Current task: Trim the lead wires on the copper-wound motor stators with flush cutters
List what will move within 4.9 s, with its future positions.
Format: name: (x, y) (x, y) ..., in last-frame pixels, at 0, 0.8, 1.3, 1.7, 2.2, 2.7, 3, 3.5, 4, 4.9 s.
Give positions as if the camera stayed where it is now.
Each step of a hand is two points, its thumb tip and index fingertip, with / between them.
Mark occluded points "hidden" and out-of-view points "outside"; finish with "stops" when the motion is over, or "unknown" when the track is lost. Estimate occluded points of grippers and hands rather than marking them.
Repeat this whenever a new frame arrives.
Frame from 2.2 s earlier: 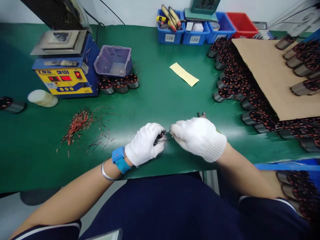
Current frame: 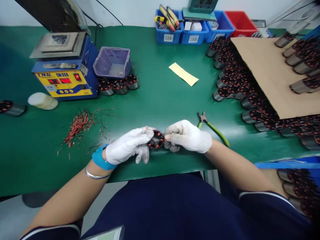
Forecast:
copper-wound motor stator: (155, 139) (157, 137) (155, 144) (152, 137) (160, 138) (152, 138) (147, 135) (146, 131) (145, 132) (140, 137)
green-handled flush cutters: (205, 122) (205, 122) (205, 122) (205, 122) (205, 122) (205, 122) (199, 126) (195, 129) (169, 141) (168, 130)
left hand: (154, 132)/(159, 134) (157, 137)/(161, 135) (126, 119)/(145, 125) (134, 124)/(143, 133) (161, 146)/(158, 139) (161, 143)/(151, 131) (158, 137)/(151, 125) (150, 130)/(151, 132) (152, 130)/(153, 131) (120, 111)/(124, 107)
right hand: (164, 139)/(167, 144) (165, 135)/(168, 140) (165, 140)/(170, 146) (162, 136)/(165, 141) (164, 134)/(168, 140) (178, 129)/(181, 135) (195, 138)/(213, 118) (202, 137)/(203, 120) (179, 159)/(165, 135) (152, 151)/(152, 123)

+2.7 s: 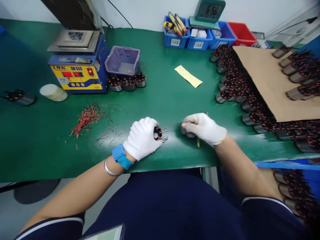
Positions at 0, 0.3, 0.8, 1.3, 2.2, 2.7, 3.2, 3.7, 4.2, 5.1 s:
copper-wound motor stator: (157, 133) (153, 129) (152, 126) (151, 126) (147, 131) (232, 88) (264, 92) (295, 96) stops
copper-wound motor stator: (129, 84) (129, 84) (129, 84) (129, 84) (129, 84) (129, 84) (126, 84) (147, 117) (159, 135) (158, 136)
green-handled flush cutters: (199, 137) (204, 124) (198, 127) (176, 135) (172, 126) (188, 125) stops
left hand: (166, 138)/(157, 127) (164, 131)/(157, 120) (156, 125)/(156, 127) (158, 125)/(158, 126) (131, 104)/(133, 101) (141, 106)/(138, 104) (137, 100)/(128, 86) (150, 121)/(147, 118) (163, 145)/(158, 111) (167, 139)/(152, 110)
right hand: (183, 125)/(185, 131) (198, 135)/(216, 118) (204, 135)/(205, 119) (185, 152)/(170, 131) (157, 145)/(158, 118) (225, 91)/(229, 87) (268, 84)/(295, 65) (179, 146)/(175, 131) (172, 138)/(171, 134) (166, 133)/(171, 134)

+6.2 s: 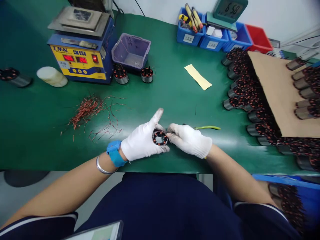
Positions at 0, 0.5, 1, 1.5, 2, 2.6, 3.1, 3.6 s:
left hand: (168, 148)/(162, 109) (165, 148)/(157, 105) (165, 149)/(162, 111) (164, 152)/(164, 114) (167, 145)/(167, 136) (167, 141)/(167, 138) (164, 143)/(167, 140) (165, 143)/(168, 140)
right hand: (168, 134)/(169, 135) (164, 129)/(165, 131) (167, 150)/(167, 118) (170, 147)/(168, 146) (182, 142)/(181, 142) (174, 143)/(170, 137) (176, 146)/(174, 146) (165, 145)/(172, 144)

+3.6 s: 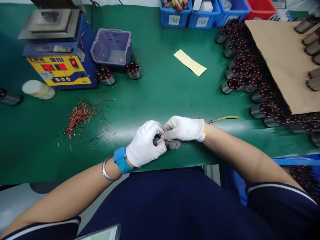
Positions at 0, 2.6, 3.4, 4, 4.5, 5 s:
copper-wound motor stator: (158, 139) (152, 139) (151, 132) (146, 132) (145, 128) (144, 128)
green-handled flush cutters: (209, 123) (209, 123) (209, 123) (210, 129) (209, 125) (173, 134)
left hand: (160, 140)/(162, 137) (154, 127)/(164, 128) (164, 138)/(152, 120) (151, 133)/(151, 131) (154, 128)/(152, 132) (155, 126)/(154, 130)
right hand: (159, 143)/(168, 141) (161, 138)/(165, 144) (166, 134)/(163, 115) (212, 138)/(214, 111) (224, 134)/(226, 127) (181, 154)/(173, 146)

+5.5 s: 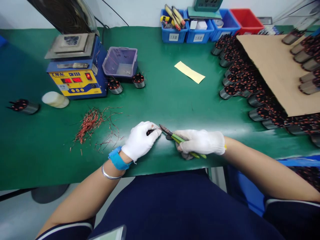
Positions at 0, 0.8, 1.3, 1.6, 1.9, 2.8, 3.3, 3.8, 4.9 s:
copper-wound motor stator: (150, 132) (147, 138) (202, 98) (291, 85) (312, 88) stops
copper-wound motor stator: (139, 81) (139, 81) (139, 81) (139, 81) (139, 81) (141, 82) (124, 102) (88, 101) (117, 108)
green-handled flush cutters: (174, 136) (172, 133) (210, 115) stops
left hand: (160, 131)/(159, 134) (126, 113)/(133, 110) (136, 113)/(136, 109) (150, 116)/(142, 110) (150, 109)/(142, 98) (150, 86)/(142, 84) (130, 108)/(125, 103) (102, 104)/(96, 97) (126, 112)/(117, 108)
right hand: (179, 152)/(172, 143) (169, 146)/(170, 128) (204, 104)/(206, 88) (292, 79)/(310, 72) (226, 102)/(228, 95) (202, 121)/(208, 103) (183, 112)/(193, 89) (154, 127)/(152, 100) (127, 141)/(128, 118)

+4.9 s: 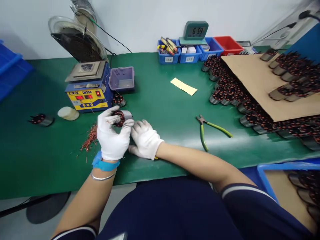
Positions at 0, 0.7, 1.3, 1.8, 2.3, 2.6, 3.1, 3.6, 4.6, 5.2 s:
copper-wound motor stator: (122, 118) (161, 139) (159, 139) (161, 139) (159, 139) (158, 138) (159, 139) (158, 139) (160, 142) (162, 141)
left hand: (129, 121)/(122, 118) (128, 125)/(130, 128) (160, 151)/(150, 118) (163, 144)/(154, 119) (161, 146)/(157, 120) (168, 143)/(157, 120) (167, 144)/(152, 116) (165, 145)/(153, 116) (168, 144)/(165, 135) (164, 142)/(164, 140)
right hand: (129, 147)/(131, 127) (174, 126)/(170, 120) (165, 138)/(164, 132) (169, 136)/(171, 137) (169, 137)/(171, 138) (173, 127)/(176, 130) (164, 127)/(163, 127) (176, 128)/(176, 129) (174, 141)/(177, 143) (170, 134)/(173, 135)

